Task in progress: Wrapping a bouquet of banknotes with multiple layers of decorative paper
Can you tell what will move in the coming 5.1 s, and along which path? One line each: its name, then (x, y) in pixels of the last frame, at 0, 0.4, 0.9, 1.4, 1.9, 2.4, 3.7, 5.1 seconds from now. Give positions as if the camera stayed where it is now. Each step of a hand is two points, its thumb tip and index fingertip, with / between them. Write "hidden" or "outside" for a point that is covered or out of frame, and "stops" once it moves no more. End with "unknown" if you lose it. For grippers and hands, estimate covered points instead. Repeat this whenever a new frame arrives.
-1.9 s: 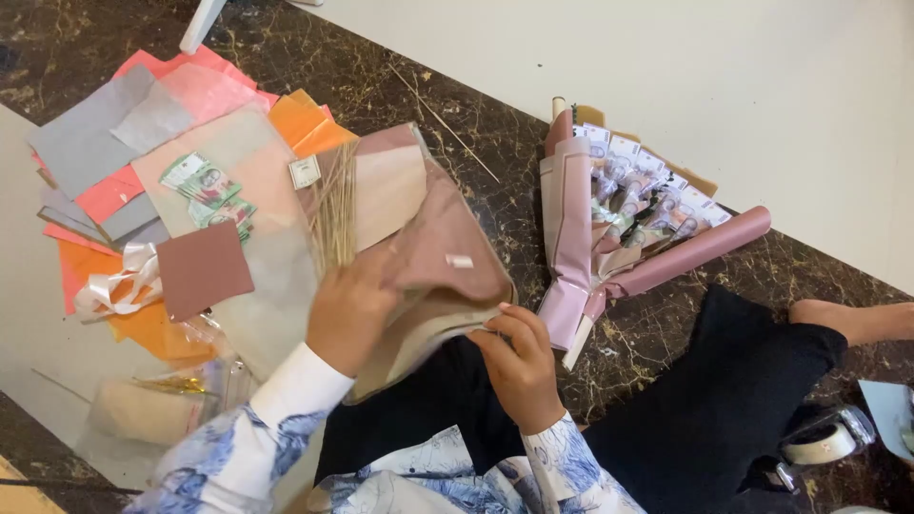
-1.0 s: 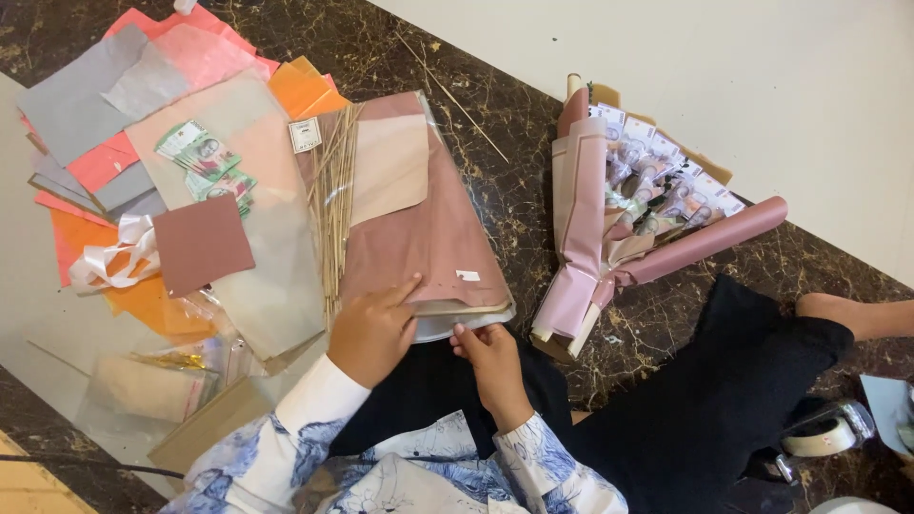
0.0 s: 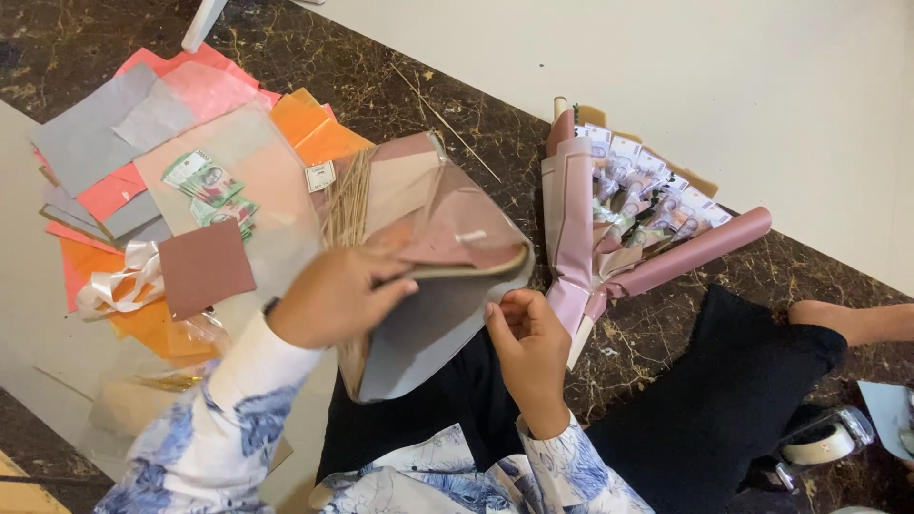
plastic pack of wrapping paper sheets: (417, 246) (423, 248) (419, 248) (412, 245) (419, 249) (419, 245) (411, 246) (410, 227)
left hand: (410, 289)/(414, 276) (437, 322)/(449, 319) (430, 315)/(437, 317) (382, 266)/(384, 263) (443, 331)/(441, 296) (422, 301)/(430, 282) (422, 331)/(427, 339) (396, 229)/(403, 225)
right hand: (492, 308)/(502, 302) (501, 317)/(510, 314) (470, 329)/(483, 312) (468, 332)/(477, 319) (470, 329)/(477, 310) (467, 333)/(479, 337) (458, 342)/(465, 328) (497, 331)/(501, 325)

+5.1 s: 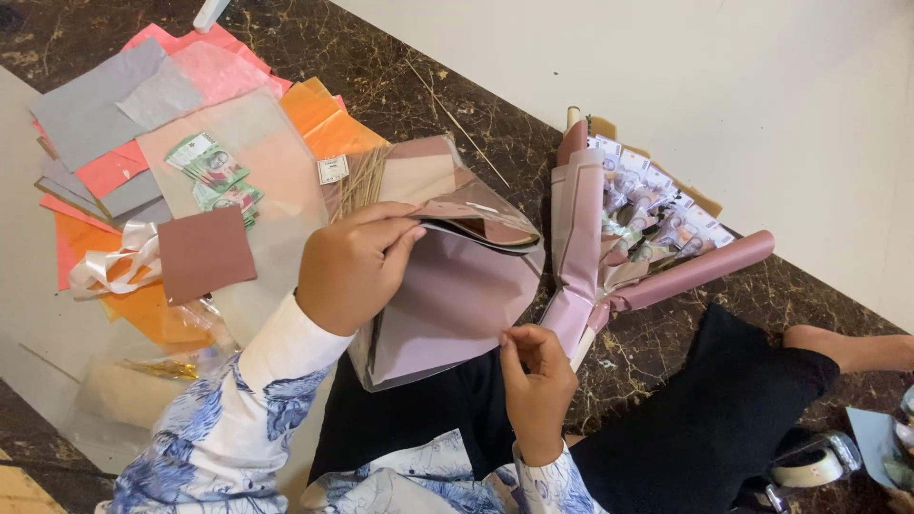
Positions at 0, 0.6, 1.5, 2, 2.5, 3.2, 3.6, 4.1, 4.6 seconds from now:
plastic pack of wrapping paper sheets: (428, 228) (431, 228) (426, 221) (413, 212) (390, 220) (320, 234) (328, 222) stops
translucent pink wrapping sheet: (450, 314) (462, 319) (495, 346) hidden hidden (828, 453) (633, 298) (594, 297) (609, 306)
left hand: (414, 229)/(422, 226) (443, 246)/(450, 240) (479, 288)/(458, 218) (454, 279)/(439, 233) (360, 312)/(380, 304) (329, 350)/(351, 303) (503, 291)/(554, 304) (514, 321)/(512, 299) (520, 346)/(533, 325)
right hand: (506, 338)/(510, 332) (500, 339)/(501, 346) (513, 371)/(513, 389) unknown

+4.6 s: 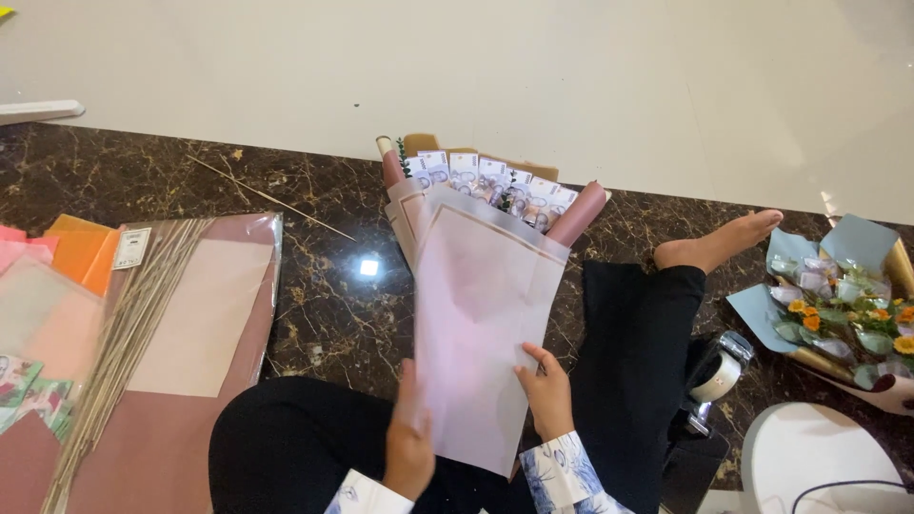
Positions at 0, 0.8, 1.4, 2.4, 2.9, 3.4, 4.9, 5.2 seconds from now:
translucent pink wrapping sheet: (483, 328) (496, 345) (483, 346) (499, 350) (449, 333) (450, 361) (455, 388) (489, 363)
left hand: (416, 414)/(420, 385) (422, 404)/(418, 366) (429, 392)/(466, 393) (434, 396)/(441, 379) (438, 400)/(434, 375) (443, 423)/(445, 384) (434, 406)/(438, 389) (441, 402)/(445, 379)
right hand: (518, 367)/(522, 347) (519, 367)/(517, 373) (496, 380)/(499, 376) (561, 371)/(566, 354) (514, 382)/(511, 376) (482, 405)/(487, 415) (503, 405)/(492, 387) (590, 402)/(584, 385)

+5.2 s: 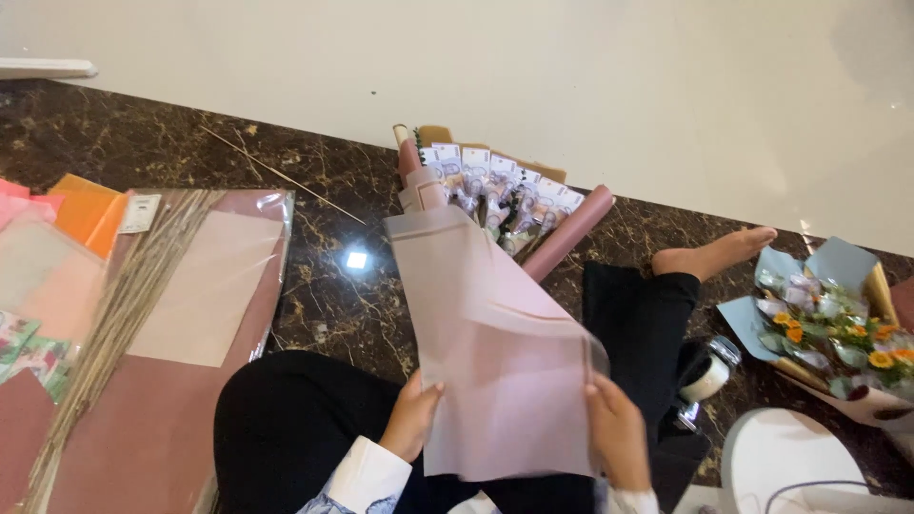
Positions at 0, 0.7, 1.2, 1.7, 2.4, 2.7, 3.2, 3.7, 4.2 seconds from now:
translucent pink wrapping sheet: (493, 350) (476, 350) (462, 350) (455, 350) (489, 356) (543, 330) (528, 321) stops
left hand: (444, 385)/(447, 364) (442, 384)/(451, 370) (436, 378)/(466, 379) (449, 385)/(471, 383) (465, 396)/(475, 408) (486, 394)/(483, 381) (473, 369)/(474, 356) (474, 375)/(473, 372) (478, 385)/(478, 356)
right hand: (589, 392)/(583, 377) (483, 378)/(460, 375) (476, 393)/(455, 398) (472, 392)/(451, 391) (490, 388)/(494, 368) (525, 354)/(525, 343) (527, 332)/(523, 330) (549, 334)/(533, 329) (520, 352)/(525, 345)

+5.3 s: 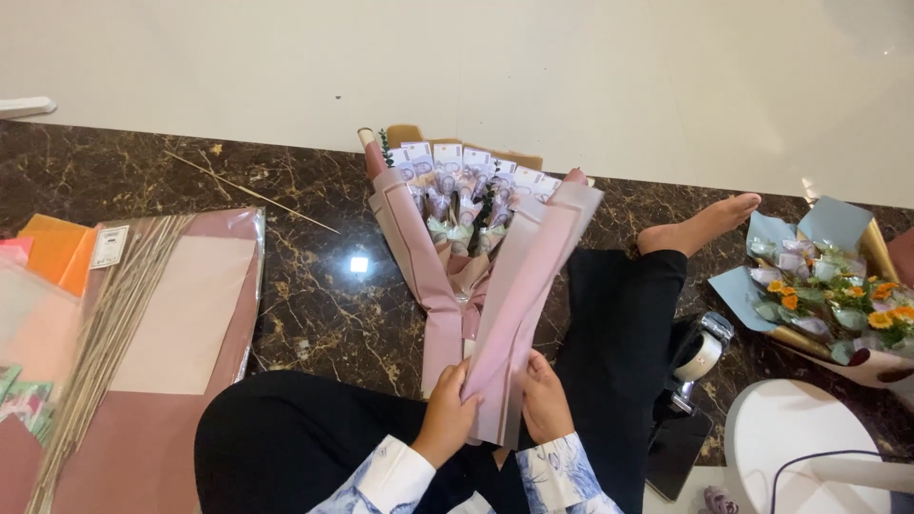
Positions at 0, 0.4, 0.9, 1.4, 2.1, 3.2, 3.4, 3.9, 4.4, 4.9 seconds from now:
translucent pink wrapping sheet: (521, 311) (507, 317) (523, 268) (500, 293) (504, 293) (519, 290) (519, 284) (513, 277) (502, 280) (498, 278)
left hand: (479, 397)/(471, 354) (481, 404)/(478, 358) (483, 348)/(471, 298) (456, 322)/(448, 312) (478, 314)/(468, 307) (477, 320)/(472, 312) (477, 316)/(470, 304) (485, 320)/(486, 318) (481, 329)/(484, 312) (479, 325)/(480, 312)
right hand: (510, 366)/(510, 347) (507, 355)/(500, 340) (513, 297)/(524, 287) (483, 317)/(496, 311) (499, 323)/(506, 305) (514, 299)/(520, 303) (516, 291)/(522, 295) (499, 290)/(509, 292) (502, 293)/(510, 287) (488, 320)/(494, 312)

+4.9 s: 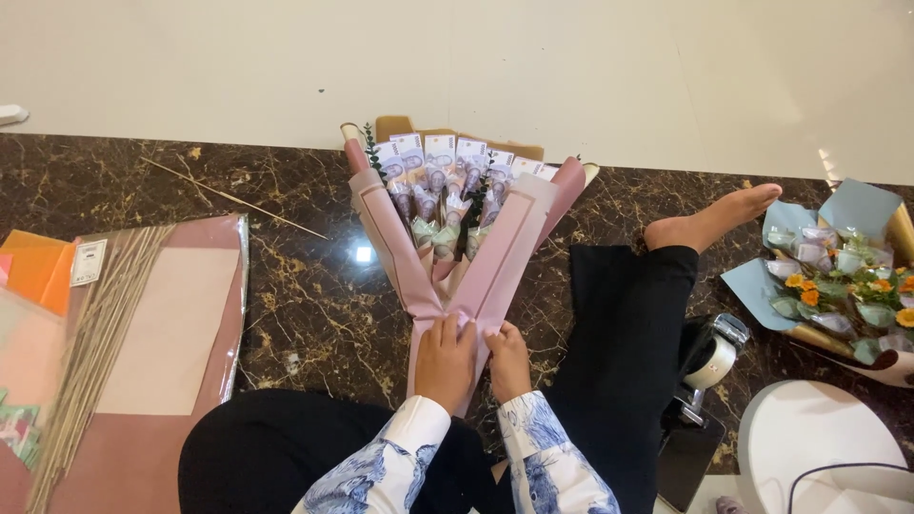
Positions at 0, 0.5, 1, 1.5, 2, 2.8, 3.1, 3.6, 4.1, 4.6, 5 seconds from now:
translucent pink wrapping sheet: (494, 286) (499, 288) (499, 285) (495, 282) (487, 278) (498, 271) (495, 270) (511, 275) (553, 341) (555, 368) (542, 337)
banknote bouquet in pink wrapping: (450, 240) (450, 240) (450, 240) (450, 240) (450, 240) (450, 236) (451, 232) (452, 208) (429, 211) (424, 231) (436, 234)
left hand: (474, 340)/(474, 325) (472, 338)/(478, 327) (474, 341)/(476, 325) (472, 350)/(473, 325) (475, 346)/(475, 318) (457, 329)/(460, 310) (456, 318)/(414, 313) (458, 341)/(417, 313) (444, 396)/(402, 346) (442, 450)/(409, 366) (463, 433)/(394, 388)
right hand: (485, 330)/(492, 319) (480, 326)/(489, 315) (479, 322)/(480, 302) (517, 282)/(530, 258) (505, 277)/(514, 271) (470, 307)/(479, 309) (467, 308)/(478, 310) (471, 326)/(472, 310) (449, 415)/(461, 386) (473, 434)/(478, 393) (488, 415)/(483, 374)

